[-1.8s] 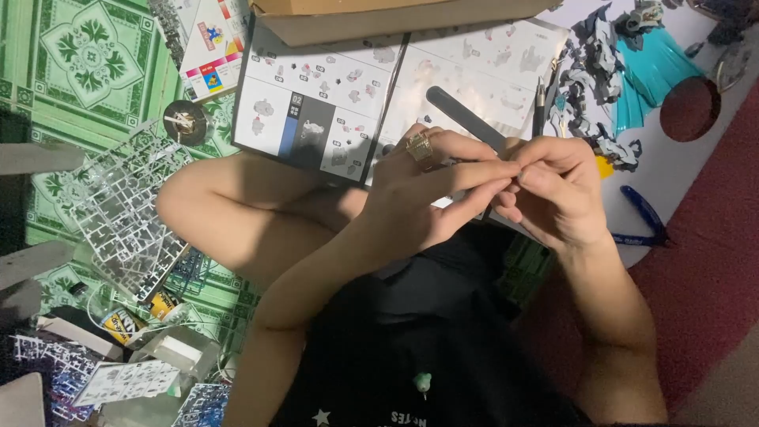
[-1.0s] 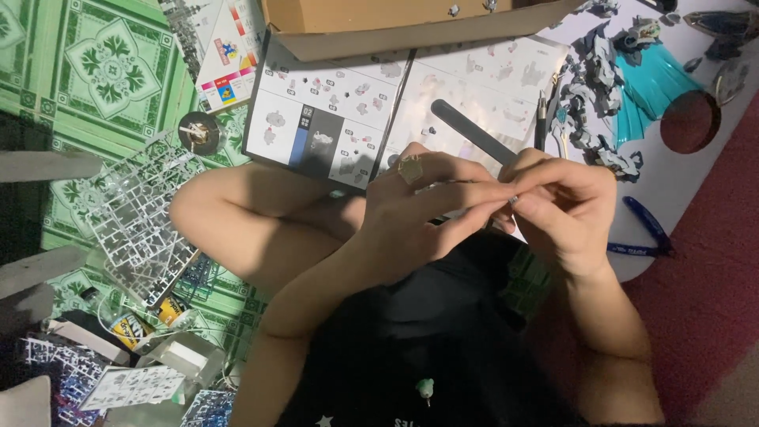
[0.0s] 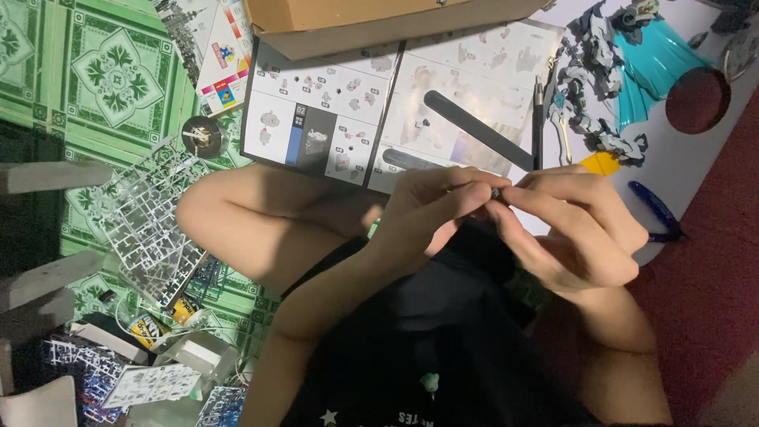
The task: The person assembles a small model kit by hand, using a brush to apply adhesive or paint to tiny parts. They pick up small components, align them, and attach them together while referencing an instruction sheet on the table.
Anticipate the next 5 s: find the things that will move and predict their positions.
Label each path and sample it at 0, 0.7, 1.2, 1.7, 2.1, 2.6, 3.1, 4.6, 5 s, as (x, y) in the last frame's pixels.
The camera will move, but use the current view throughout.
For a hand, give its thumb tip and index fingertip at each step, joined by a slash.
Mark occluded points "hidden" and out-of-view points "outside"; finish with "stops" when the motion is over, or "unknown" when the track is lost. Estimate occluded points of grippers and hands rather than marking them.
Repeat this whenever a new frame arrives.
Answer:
tiny gray model part: (496, 193) (539, 189) (473, 118) (472, 120) (472, 113) (467, 112) hidden hidden (489, 142)
left hand: (477, 196)/(499, 186) (449, 164)/(454, 143) (429, 111)/(424, 89) (437, 100)/(429, 92) (435, 98)/(427, 89) (431, 98)/(423, 89) (441, 102)/(436, 93) (436, 113)/(430, 101) (435, 122)/(427, 113)
right hand: (490, 203)/(514, 190) (541, 194)/(544, 185) (482, 128)/(478, 118) (485, 125)/(478, 110) (486, 122)/(480, 104) (480, 120)/(473, 106) (491, 126)/(489, 109) (483, 120)/(482, 100) (497, 145)/(492, 136)

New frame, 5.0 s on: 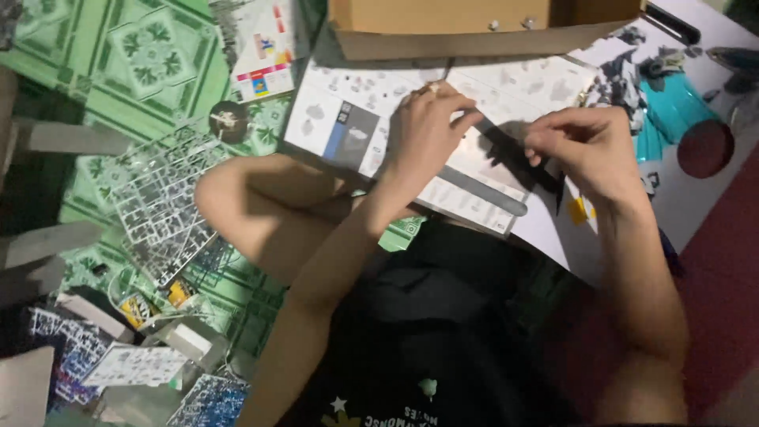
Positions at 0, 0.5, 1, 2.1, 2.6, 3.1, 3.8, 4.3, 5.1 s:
tiny gray model part: (527, 139) (580, 155) hidden (495, 102) (489, 82) (488, 74) (519, 214) (483, 228) (440, 219)
left hand: (477, 117)/(470, 108) (477, 101)/(471, 93) (480, 93)/(475, 86) (474, 94)/(467, 86) (475, 83)/(466, 74) (471, 76)/(468, 67) (512, 223)/(527, 212) (480, 235)/(486, 240) (434, 223)/(430, 215)
right hand: (533, 143)/(530, 134) (583, 157)/(583, 149) (515, 122)/(516, 111) (505, 109)/(509, 99) (500, 91)/(499, 82) (496, 85)/(499, 76) (520, 203)/(506, 202) (486, 218)/(474, 205) (541, 128)/(557, 110)

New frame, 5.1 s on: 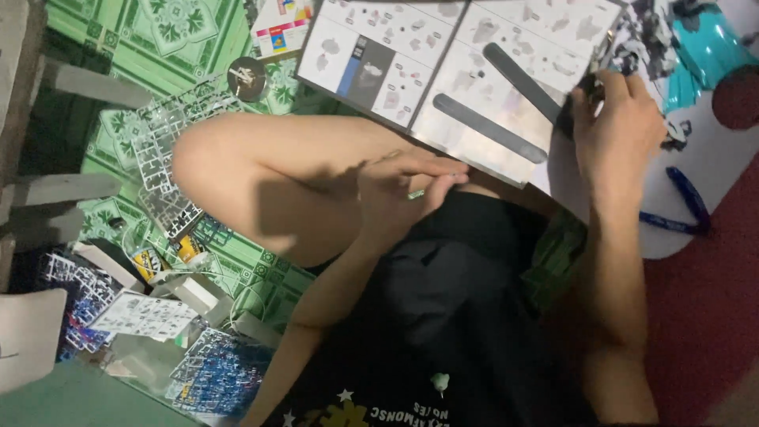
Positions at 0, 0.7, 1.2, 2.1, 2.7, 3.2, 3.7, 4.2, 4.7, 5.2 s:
tiny gray model part: (460, 179) (454, 157) (455, 151) (455, 144) (459, 143) (468, 144) (471, 146) (461, 140) (399, 146) (417, 101)
black-handled hobby knife: (586, 81) (649, 176) (562, 171) (527, 184) (531, 185) (534, 178) (527, 161) (533, 134) (486, 126) (555, 32)
left hand: (453, 184)/(450, 174) (450, 171)/(439, 153) (450, 169)/(433, 153) (446, 178)/(442, 149) (452, 172)/(450, 154) (456, 170)/(458, 154) (458, 170)/(456, 150) (454, 156)/(446, 136) (400, 150)/(396, 142) (418, 122)/(413, 93)
right hand: (579, 95)/(598, 74) (626, 138)/(633, 136) (555, 193)/(528, 170) (519, 183)/(523, 174) (523, 190)/(522, 181) (521, 185)/(521, 177) (512, 189)/(513, 172) (505, 160)/(515, 132) (471, 124)/(473, 110) (551, 53)/(530, 41)

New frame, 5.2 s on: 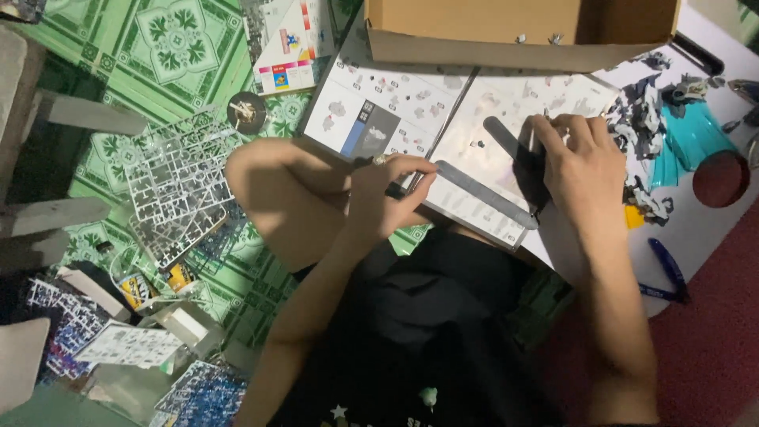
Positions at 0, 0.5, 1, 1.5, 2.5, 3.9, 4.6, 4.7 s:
tiny gray model part: (434, 172) (462, 211) (475, 223) (447, 204) (456, 128) (458, 171) (480, 180) (491, 188)
black-handled hobby knife: (566, 140) (586, 146) (586, 146) (586, 146) (586, 146) (583, 155) (607, 169) (601, 187)
left hand: (434, 189)/(432, 166) (456, 214)/(452, 201) (472, 226)/(466, 221) (449, 209)/(444, 201) (456, 137)/(459, 129) (451, 185)/(457, 168) (467, 186)/(473, 171) (476, 196)/(480, 178)
right hand: (554, 134)/(536, 122) (498, 155)/(486, 143) (495, 153)/(484, 141) (495, 149)/(484, 146) (552, 140)/(544, 135) (577, 144)/(597, 122) (618, 169)/(645, 141) (615, 184)/(629, 152)

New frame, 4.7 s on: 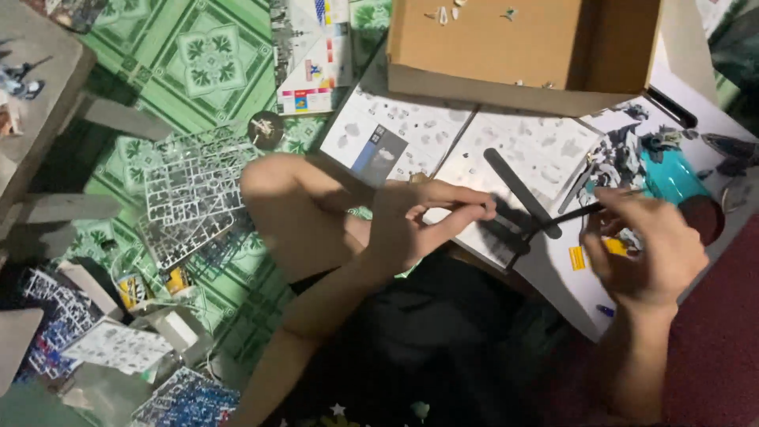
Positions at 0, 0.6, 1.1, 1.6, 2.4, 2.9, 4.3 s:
tiny gray model part: (491, 210) (511, 225) (516, 237) (519, 242) (497, 237) (480, 231) (484, 245)
black-handled hobby knife: (581, 212) (623, 247) (583, 226) (592, 225) (541, 222) (526, 232) (535, 258)
left hand: (479, 217)/(482, 201) (497, 239)/(499, 216) (502, 249)/(501, 224) (503, 252)/(507, 235) (482, 248)/(482, 227) (469, 239)/(468, 220) (474, 252)/(477, 238)
right hand: (594, 217)/(604, 189) (561, 242)/(572, 230) (569, 258)/(561, 241) (575, 256)/(560, 245) (551, 256)/(536, 243) (542, 252)/(538, 241) (532, 286)/(532, 266)

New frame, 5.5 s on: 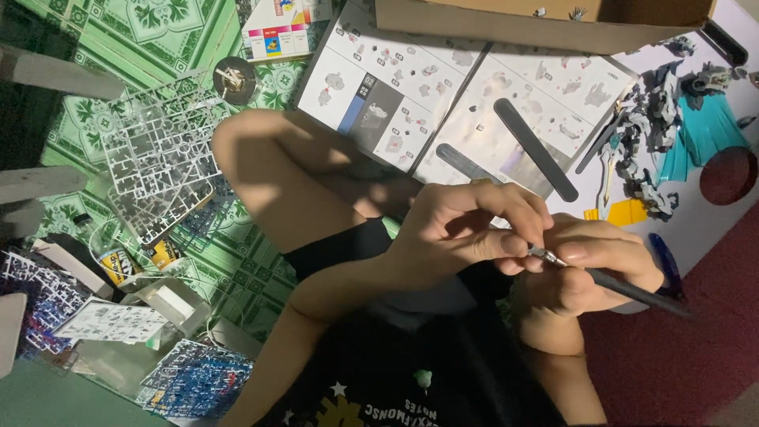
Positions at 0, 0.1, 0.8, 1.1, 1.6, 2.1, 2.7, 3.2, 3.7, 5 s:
tiny gray model part: (535, 250) (535, 251) (540, 256) (544, 262) (552, 226) (545, 227) (536, 229) (535, 229) (542, 229) (549, 246)
black-handled hobby knife: (614, 283) (615, 284) (621, 283) (620, 287) (660, 280) (623, 291) (629, 271) (633, 281) (611, 282) (610, 292)
left hand: (518, 255)/(527, 231) (520, 252)/(528, 234) (526, 254)/(535, 239) (529, 266)/(537, 246) (530, 234)/(543, 223) (531, 240)/(540, 224) (529, 225)/(524, 228) (529, 231)/(525, 219) (527, 237)/(535, 217) (545, 260)/(540, 245)
right hand: (574, 279)/(575, 256) (578, 278)/(577, 256) (577, 272)/(576, 254) (571, 279)/(572, 254) (601, 242)/(597, 241) (590, 244)/(593, 212) (588, 232)/(589, 216) (602, 279)/(586, 243) (575, 257)/(576, 240) (579, 269)/(578, 252)

